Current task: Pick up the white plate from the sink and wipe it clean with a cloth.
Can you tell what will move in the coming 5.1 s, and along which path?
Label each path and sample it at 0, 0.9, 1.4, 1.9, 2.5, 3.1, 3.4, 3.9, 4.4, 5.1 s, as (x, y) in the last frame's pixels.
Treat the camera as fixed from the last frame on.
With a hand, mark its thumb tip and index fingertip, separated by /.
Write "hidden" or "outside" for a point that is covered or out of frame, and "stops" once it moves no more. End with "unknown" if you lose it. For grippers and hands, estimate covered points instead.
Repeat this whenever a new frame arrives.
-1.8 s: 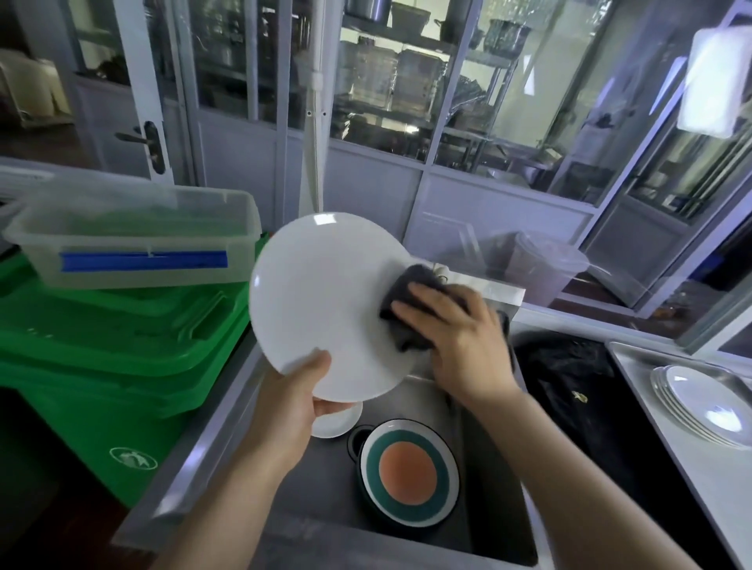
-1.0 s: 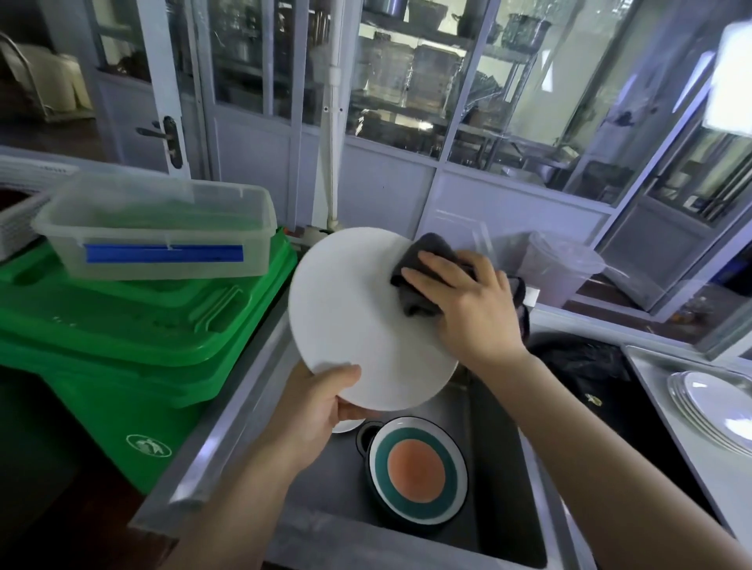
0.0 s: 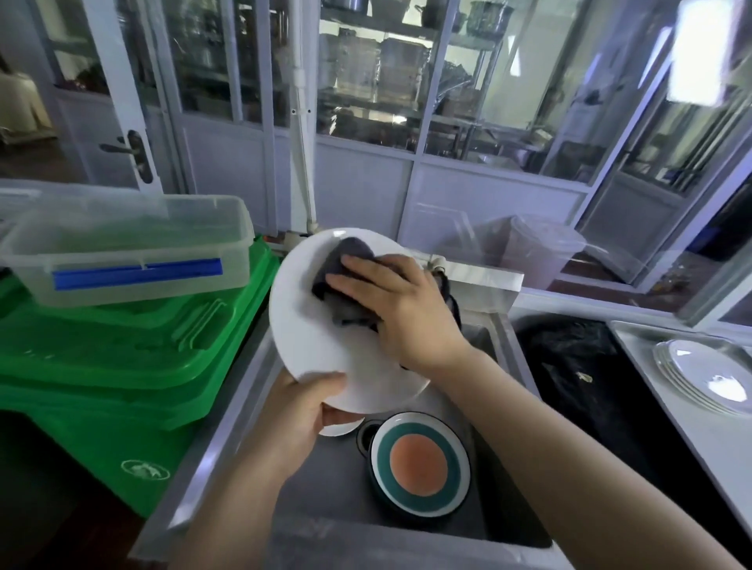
white round plate: (356, 320) (356, 321) (328, 313) (307, 299) (396, 196) (411, 199) (402, 185) (344, 146) (335, 149) (406, 181)
dark gray cloth: (351, 282) (329, 296) (303, 338) (379, 313) (430, 243) (447, 286) (451, 284) (486, 232) (366, 202) (483, 183)
left hand: (354, 391)/(362, 354) (342, 390)/(354, 355) (305, 357)/(338, 332) (307, 368)/(317, 324) (346, 274)/(371, 223) (324, 211)/(350, 124) (296, 156)/(343, 166) (311, 176)/(324, 147) (334, 167)/(335, 153) (390, 234)/(382, 246)
right hand: (366, 300)/(336, 275) (352, 325)/(316, 276) (314, 363)/(283, 346) (410, 333)/(366, 304) (453, 218)/(451, 203) (468, 184)/(451, 181) (476, 173)/(455, 172) (486, 214)/(501, 189) (395, 252)/(363, 182) (495, 174)/(482, 112)

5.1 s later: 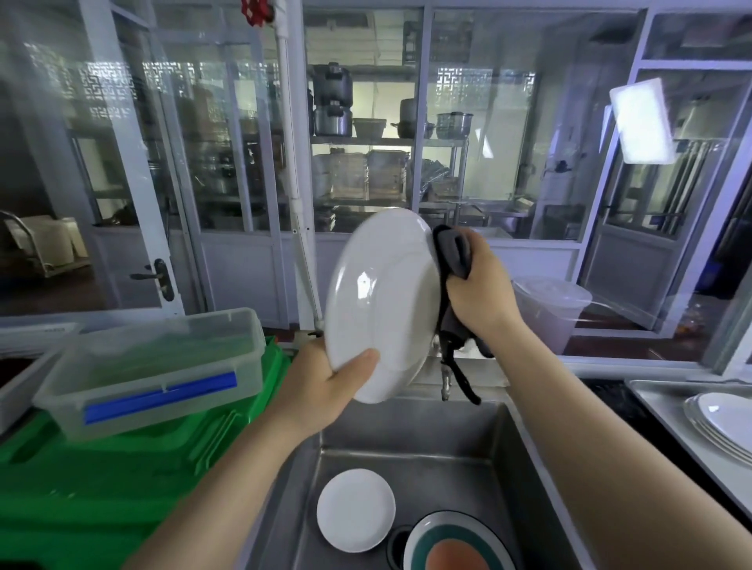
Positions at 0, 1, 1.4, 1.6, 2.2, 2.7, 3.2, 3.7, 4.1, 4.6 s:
white round plate: (383, 306) (354, 319) (367, 323) (362, 324) (362, 311) (379, 330) (358, 314) (344, 280) (344, 298) (356, 310)
dark gray cloth: (454, 288) (397, 272) (380, 311) (412, 283) (450, 385) (490, 375) (470, 312) (372, 339) (440, 331) (421, 349)
left hand: (374, 355)/(371, 360) (336, 347)/(352, 329) (358, 350)/(373, 338) (350, 347)/(363, 330) (330, 340)/(338, 311) (278, 317)/(333, 317) (321, 318)/(335, 311) (343, 297)/(353, 288) (324, 310)/(327, 300) (343, 321)/(345, 307)
right hand: (462, 280)/(441, 234) (420, 291)/(381, 249) (410, 318)/(364, 272) (430, 303)/(403, 257) (454, 300)/(424, 306) (459, 304)/(442, 295) (464, 300)/(459, 263) (396, 378)/(373, 313) (452, 360)/(437, 317) (447, 365)/(415, 330)

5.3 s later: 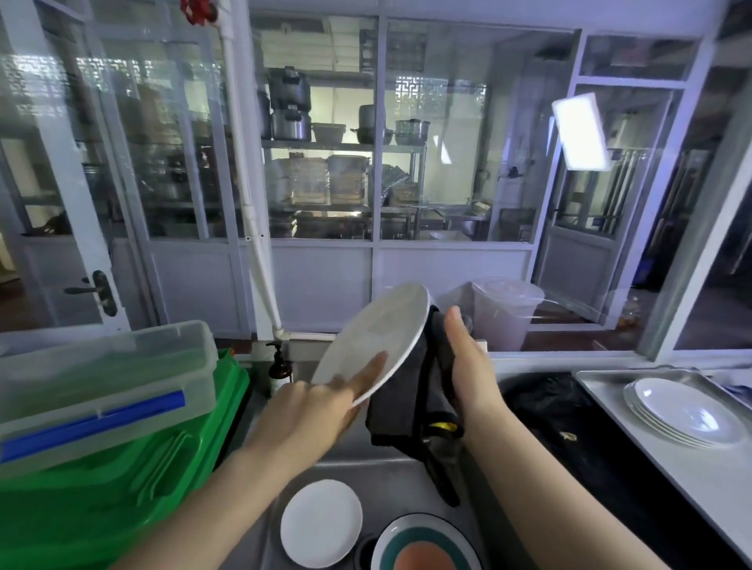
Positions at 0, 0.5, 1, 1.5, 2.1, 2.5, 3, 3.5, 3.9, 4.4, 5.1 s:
white round plate: (374, 347) (414, 358) (410, 380) (416, 390) (408, 395) (407, 419) (406, 452) (434, 484) (468, 504) (498, 531) (652, 494)
dark gray cloth: (415, 394) (446, 443) (473, 469) (501, 413) (378, 410) (382, 438) (452, 504) outside outside outside outside
left hand: (359, 415)/(387, 354) (367, 386)/(330, 324) (366, 408)/(377, 383) (393, 443)/(394, 404) (396, 442)/(401, 399) (365, 427)/(395, 411) (381, 482)/(385, 449) (414, 512)/(414, 472) (444, 527)/(448, 489) (462, 536)/(479, 511) (571, 470)/(586, 472)
right hand: (437, 311)/(432, 325) (473, 373)/(478, 376) (497, 381)/(488, 393) (502, 403)/(523, 379) (392, 437)/(375, 390) (390, 465)/(371, 429) (480, 524)/(445, 497) outside outside outside/(559, 552) (726, 545)/(708, 522)

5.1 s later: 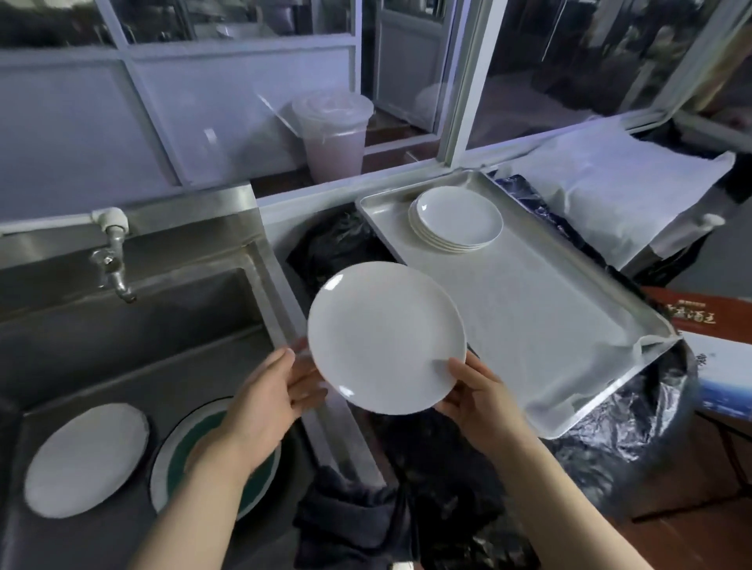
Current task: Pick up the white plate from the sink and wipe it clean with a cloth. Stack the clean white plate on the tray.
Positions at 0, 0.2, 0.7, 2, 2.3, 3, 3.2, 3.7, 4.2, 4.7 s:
white round plate: (387, 337) (445, 288) (470, 224) (463, 213) stops
left hand: (292, 347)/(316, 339) (330, 299)/(343, 291) (330, 262)/(341, 254) (352, 271)/(362, 260) (342, 276)/(352, 265) (187, 370)/(204, 350) (13, 494)/(49, 455) outside outside outside
right hand: (444, 365)/(434, 347) (494, 316)/(487, 303) (495, 243)/(491, 239) (480, 242)/(481, 242) (467, 257)/(464, 258) (342, 314)/(326, 316) (240, 377)/(224, 378) (87, 499)/(80, 501) (98, 504)/(102, 502) (91, 487)/(110, 492)

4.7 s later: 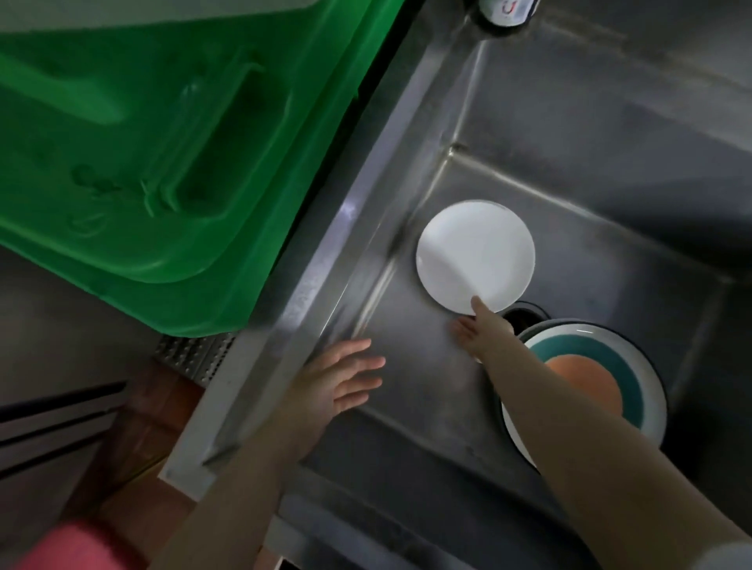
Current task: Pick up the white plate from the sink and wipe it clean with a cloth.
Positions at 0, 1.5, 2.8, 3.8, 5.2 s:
white round plate: (475, 257) (477, 256) outside outside hidden
left hand: (357, 362)/(372, 344) (348, 357)/(361, 337) outside outside unknown
right hand: (466, 297)/(466, 310) (527, 311)/(527, 307) outside outside unknown

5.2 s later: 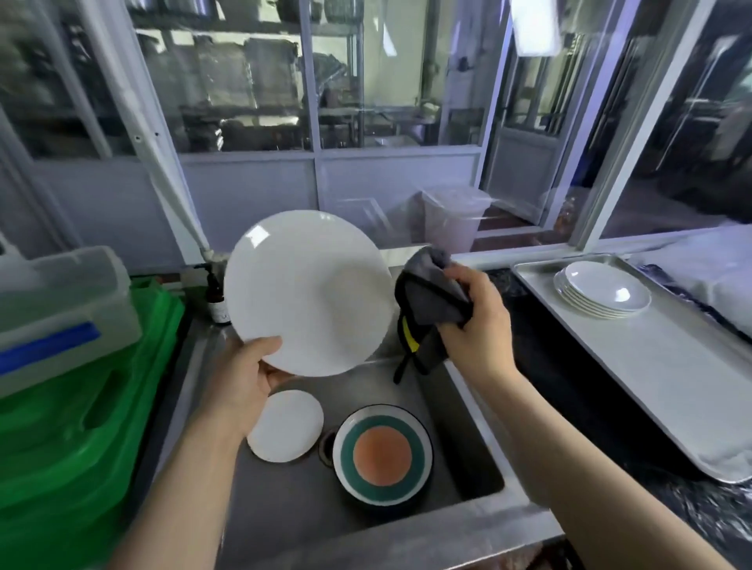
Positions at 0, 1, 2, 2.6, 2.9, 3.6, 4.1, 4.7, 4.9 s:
dark gray cloth: (430, 306) (310, 131) (203, 158) (179, 145) (247, 19) (248, 24) (196, 45) (135, 69) (137, 67)
white round plate: (309, 294) (198, 107) (157, 31) (143, 27) (188, 89) (207, 111) (218, 146) (224, 148) (224, 145)
left hand: (280, 339)/(283, 306) (189, 202)/(148, 147) (115, 116)/(134, 94) (109, 90)/(141, 83) (157, 142)/(143, 120) (170, 152)/(165, 127) (168, 177)/(184, 155) (167, 177)/(186, 156) (142, 145)/(182, 154)
right hand: (448, 321)/(442, 271) (334, 173)/(299, 118) (264, 194)/(182, 143) (226, 173)/(147, 130) (297, 65)/outside (287, 71)/outside (242, 90)/outside (206, 118)/(124, 32) (195, 114)/(121, 33)

